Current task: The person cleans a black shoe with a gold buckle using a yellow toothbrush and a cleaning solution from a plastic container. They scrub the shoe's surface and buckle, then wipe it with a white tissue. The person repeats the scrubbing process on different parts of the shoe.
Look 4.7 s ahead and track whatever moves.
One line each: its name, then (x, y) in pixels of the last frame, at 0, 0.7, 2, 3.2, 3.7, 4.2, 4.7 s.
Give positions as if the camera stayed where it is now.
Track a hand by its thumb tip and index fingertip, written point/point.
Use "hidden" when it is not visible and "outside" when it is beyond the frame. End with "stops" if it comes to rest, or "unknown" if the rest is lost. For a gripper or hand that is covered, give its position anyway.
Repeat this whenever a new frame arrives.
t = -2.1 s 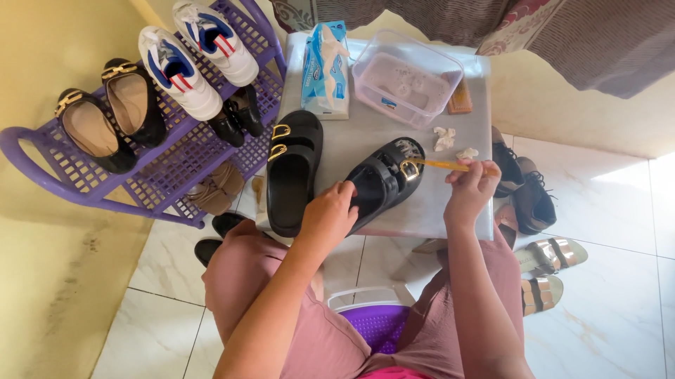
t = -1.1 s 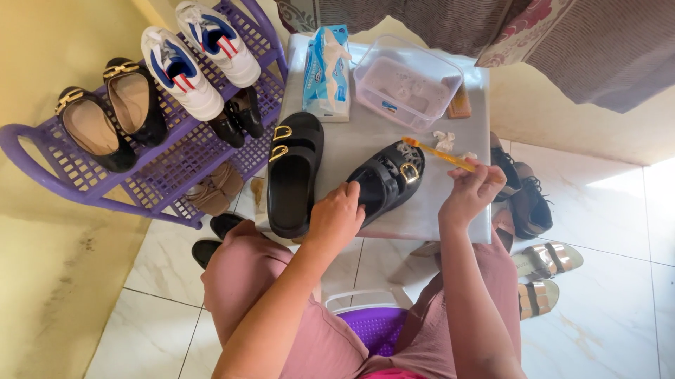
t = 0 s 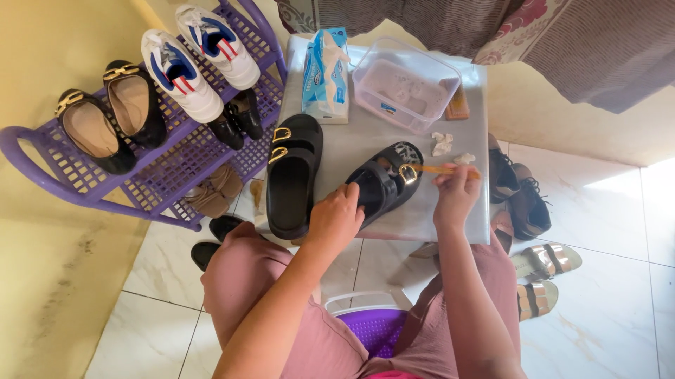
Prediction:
yellow toothbrush: (435, 169) (444, 175) (448, 165) (446, 161) (440, 159) (459, 162) (459, 163)
right hand: (463, 166)/(460, 167) (472, 163)/(468, 164) (476, 148)/(467, 145) (480, 150)/(473, 150) (469, 153)/(464, 153) (506, 154)/(500, 155) (504, 152)/(496, 151)

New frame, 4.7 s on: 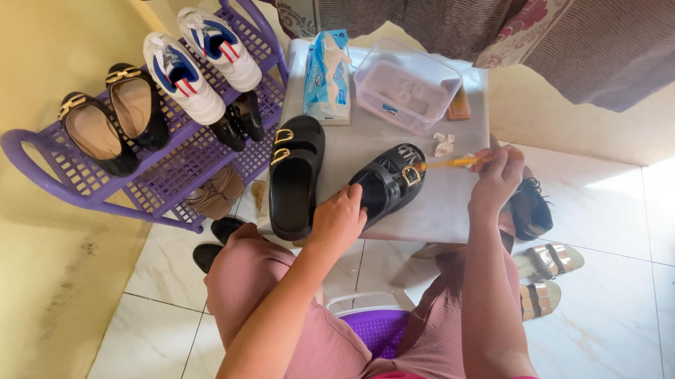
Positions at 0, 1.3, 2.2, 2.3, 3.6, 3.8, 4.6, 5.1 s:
yellow toothbrush: (461, 162) (451, 152) (457, 167) (455, 160) (441, 162) (436, 161) (436, 165) (445, 158)
right hand: (506, 151)/(499, 151) (493, 154)/(490, 152) (494, 154)/(487, 155) (502, 155)/(495, 154) (469, 148)/(464, 149) (464, 149)/(457, 151) (457, 146)/(450, 150) (477, 141)/(469, 143)

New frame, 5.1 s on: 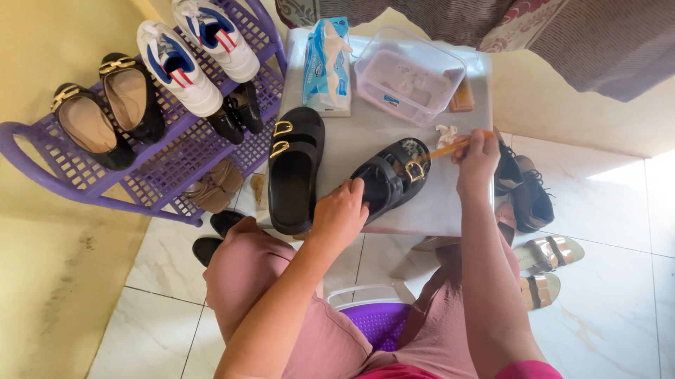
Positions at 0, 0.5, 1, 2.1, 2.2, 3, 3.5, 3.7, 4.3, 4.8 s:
yellow toothbrush: (447, 149) (453, 143) (457, 150) (454, 162) (455, 165) (453, 165) (459, 167) (459, 167) (457, 166) (447, 162)
right hand: (480, 132)/(472, 134) (487, 132)/(480, 132) (494, 137)/(486, 136) (501, 143)/(492, 144) (498, 143)/(490, 145) (507, 146)/(498, 145) (509, 147)/(502, 145) (512, 146)/(503, 145) (506, 144)/(498, 143) (491, 145)/(484, 145)

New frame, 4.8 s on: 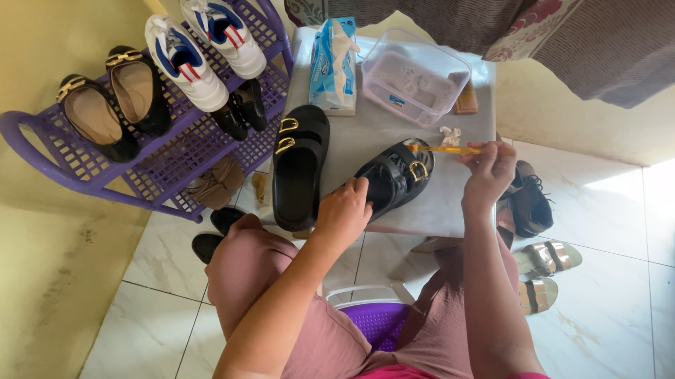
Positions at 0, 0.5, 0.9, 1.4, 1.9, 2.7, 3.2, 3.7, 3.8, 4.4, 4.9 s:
yellow toothbrush: (460, 149) (463, 150) (479, 147) (453, 166) (436, 151) stops
black sandal with gold buckle: (387, 181) (387, 183) (388, 181) (386, 178) (376, 179) (348, 206) stops
white tissue: (342, 46) (342, 46) (342, 46) (342, 46) (342, 46) (354, 44) (412, 174) (401, 177) (401, 175) (400, 163) (388, 174)
left hand: (368, 204)/(362, 190) (368, 205)/(362, 190) (366, 204)/(360, 191) (367, 204)/(360, 191) (360, 188)/(354, 183) (310, 153)/(303, 145) (375, 176)/(363, 146) (356, 167)/(350, 147) (356, 169)/(353, 149) (352, 164)/(352, 151) (335, 156)/(338, 158)
right hand: (494, 146)/(488, 146) (509, 148)/(503, 147) (518, 162)/(516, 161) (465, 193)/(466, 190) (431, 154)/(434, 150) (373, 78)/(368, 59) (460, 149)/(476, 147) (447, 163)/(446, 143) (443, 168)/(445, 146) (454, 167)/(459, 144) (441, 167)/(447, 164)

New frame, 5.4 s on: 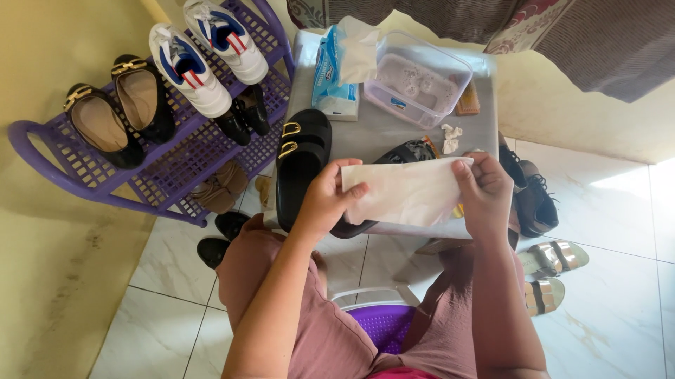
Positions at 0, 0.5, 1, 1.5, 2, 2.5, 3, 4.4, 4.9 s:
white tissue: (404, 191) (389, 187) (382, 184) (376, 192) (377, 189) (385, 188) (386, 194) (399, 192) (387, 221)
left hand: (367, 187)/(357, 163) (339, 171)/(343, 160) (333, 168)/(340, 163) (324, 161)/(339, 161) (320, 163)/(337, 159) (327, 159)/(345, 156) (330, 160)/(347, 158) (336, 171)/(345, 181) (376, 217)/(371, 213)
right hand: (461, 161)/(460, 165) (460, 193)/(446, 157) (430, 189)/(437, 171) (412, 218)/(426, 185) (436, 193)/(428, 170) (445, 180)/(443, 172) (461, 181)/(447, 179) (459, 200)/(459, 176) (417, 215)/(409, 187)

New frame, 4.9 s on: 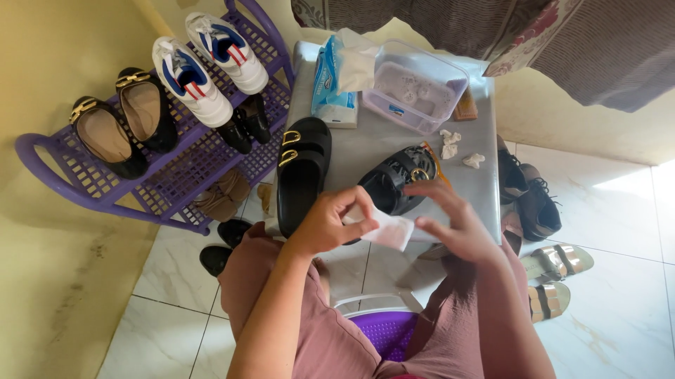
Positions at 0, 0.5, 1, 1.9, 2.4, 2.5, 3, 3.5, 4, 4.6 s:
white tissue: (385, 227) (377, 217) (399, 206) (404, 135) (413, 144) (415, 144) (423, 150) (428, 164) (432, 180) (418, 151)
left hand: (374, 224)/(369, 220) (372, 208)/(370, 198) (394, 212)/(387, 189) (379, 231)/(363, 169) stops
right hand: (414, 221)/(406, 193) (393, 237)/(391, 239) (403, 210)/(403, 203) (423, 142)/(406, 139) (419, 165)/(416, 160) (419, 164)/(416, 162) (433, 165)/(424, 164) (437, 177)/(428, 178) (445, 179)/(443, 168) (427, 164)/(424, 149)

